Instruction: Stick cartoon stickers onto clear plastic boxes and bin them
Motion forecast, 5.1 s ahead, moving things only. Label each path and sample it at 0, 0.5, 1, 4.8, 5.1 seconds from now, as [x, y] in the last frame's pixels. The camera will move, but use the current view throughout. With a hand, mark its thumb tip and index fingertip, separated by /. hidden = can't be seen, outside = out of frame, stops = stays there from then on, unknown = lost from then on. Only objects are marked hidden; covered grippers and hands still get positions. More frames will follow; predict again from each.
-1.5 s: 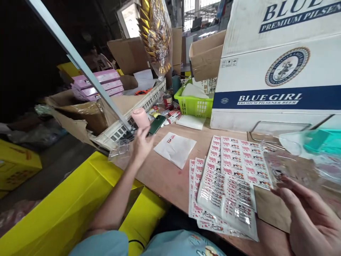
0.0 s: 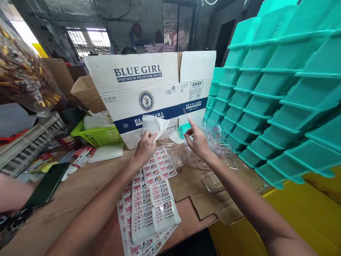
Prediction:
white paper sheet: [155, 127] [168, 124] [171, 125] hidden hidden
clear plastic box: [162, 215] [162, 215] [162, 215] [138, 199] [143, 205]
cartoon sticker: [185, 113] [192, 103] [190, 104] [136, 157] [133, 167]
left hand: [153, 141]/[159, 135] [171, 132]/[173, 133] [170, 129]/[170, 134] [56, 228]/[55, 213] [135, 200]/[143, 202]
right hand: [187, 133]/[189, 118] [181, 124]/[193, 105] [182, 126]/[191, 107] [135, 226]/[137, 163] [150, 230]/[137, 175]

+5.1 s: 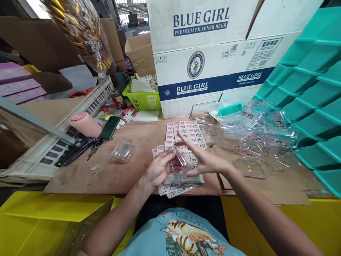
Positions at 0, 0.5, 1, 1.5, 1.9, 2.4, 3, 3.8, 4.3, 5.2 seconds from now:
clear plastic box: [177, 161] [190, 158] [194, 159] [194, 157] [194, 157] [192, 157] [192, 156] [192, 157] [208, 149] hidden
cartoon sticker: [178, 127] [197, 159] [197, 161] [197, 161] [195, 160] [195, 159] [195, 158] [194, 158] [207, 152] hidden
left hand: [177, 152]/[182, 156] [193, 161]/[192, 153] [196, 162]/[199, 156] [196, 162]/[199, 158] [195, 163]/[197, 158] [195, 163]/[194, 160] [190, 155]/[194, 156] [190, 155]/[192, 157] [202, 153]/[204, 149] [177, 147]/[173, 142]
right hand: [187, 176]/[181, 134] [223, 188]/[203, 165] [220, 180]/[204, 167] [218, 178]/[203, 167] [215, 177]/[202, 166] [214, 176]/[199, 165] [209, 172]/[198, 162] [200, 177]/[208, 154] [216, 155]/[224, 133] [190, 152]/[192, 144]

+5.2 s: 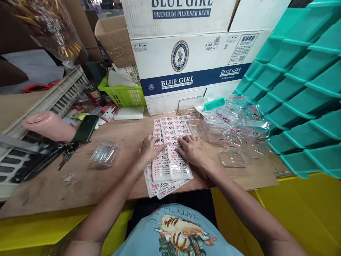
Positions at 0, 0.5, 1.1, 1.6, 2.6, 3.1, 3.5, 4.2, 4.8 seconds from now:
cartoon sticker sheet: [175, 132] [174, 139] [172, 153] [162, 163] [166, 168] [134, 156] [135, 159] [132, 163] [135, 169]
cartoon sticker: hidden hidden hidden hidden [164, 140] [170, 130] [172, 137] [170, 146] [175, 147]
left hand: [164, 145]/[160, 140] [154, 150]/[152, 144] [165, 139]/[166, 135] [160, 139]/[159, 138] [164, 143]/[165, 141] [165, 145]/[169, 134] [168, 153]/[170, 137] [161, 140]/[171, 145] [145, 141]/[150, 135]
right hand: [178, 149]/[179, 141] [174, 151]/[176, 149] [172, 136]/[171, 126] [165, 132]/[167, 136] [165, 138]/[165, 142] [175, 129]/[174, 133] [182, 138]/[176, 135] [190, 144]/[182, 137] [184, 148]/[183, 149]

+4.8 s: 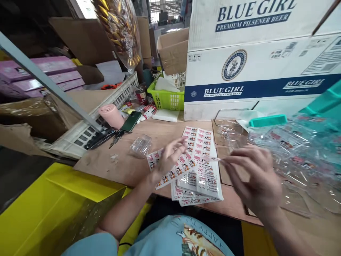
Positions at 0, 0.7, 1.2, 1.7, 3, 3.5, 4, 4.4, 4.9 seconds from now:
clear plastic box: [140, 146] [165, 146] [200, 150] [202, 167] [206, 163] [205, 163] [202, 163] [200, 163] [210, 170]
clear plastic box: [141, 148] [162, 147] [167, 141] [159, 144] stops
cartoon sticker sheet: [170, 167] [163, 163] stops
cartoon sticker: [215, 159] [180, 118] [224, 116] [224, 138] [210, 162] [210, 162] [210, 161] [211, 162] [228, 174]
left hand: [183, 144]/[186, 139] [160, 140]/[161, 144] [169, 158]/[173, 157] [200, 159]/[202, 158] [208, 166]/[206, 161] [207, 165]/[205, 160] [207, 165]/[204, 160] [206, 159]/[205, 159] [224, 168]/[223, 166]
right hand: [226, 163]/[224, 163] [164, 160]/[181, 125] [195, 164]/[218, 127] [216, 193]/[228, 143] [236, 215]/[219, 172] [235, 211]/[219, 172] [225, 200]/[217, 171] [219, 196]/[220, 171] [221, 183]/[243, 160]

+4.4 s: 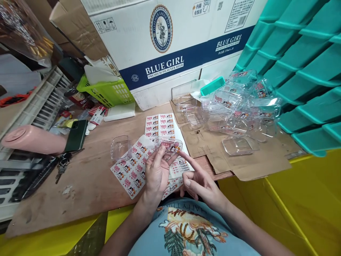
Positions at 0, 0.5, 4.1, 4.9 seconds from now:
clear plastic box: [169, 149] [185, 153] hidden hidden
cartoon sticker: [172, 148] [187, 155] hidden hidden
pile of stickered clear plastic boxes: [242, 107] [242, 107] [260, 107] [255, 118]
left hand: [165, 148]/[165, 148] [181, 151]/[181, 148] [283, 124]/[270, 109] [281, 143]/[269, 120]
right hand: [185, 179]/[184, 152] [183, 166]/[195, 135] [258, 141]/[268, 115] [267, 150]/[259, 127]

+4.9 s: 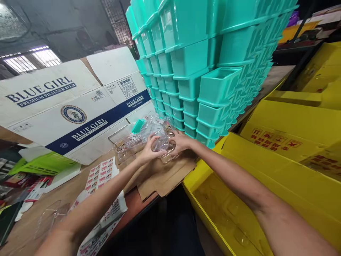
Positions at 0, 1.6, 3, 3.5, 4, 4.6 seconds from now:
pile of stickered clear plastic boxes: [160, 140] [208, 194] [235, 212] [237, 213] [237, 213] hidden
left hand: [166, 153]/[162, 140] [143, 154]/[141, 147] [230, 215]/[240, 200] unknown
right hand: [173, 160]/[168, 144] [204, 174]/[201, 174] [229, 206]/[229, 202] unknown

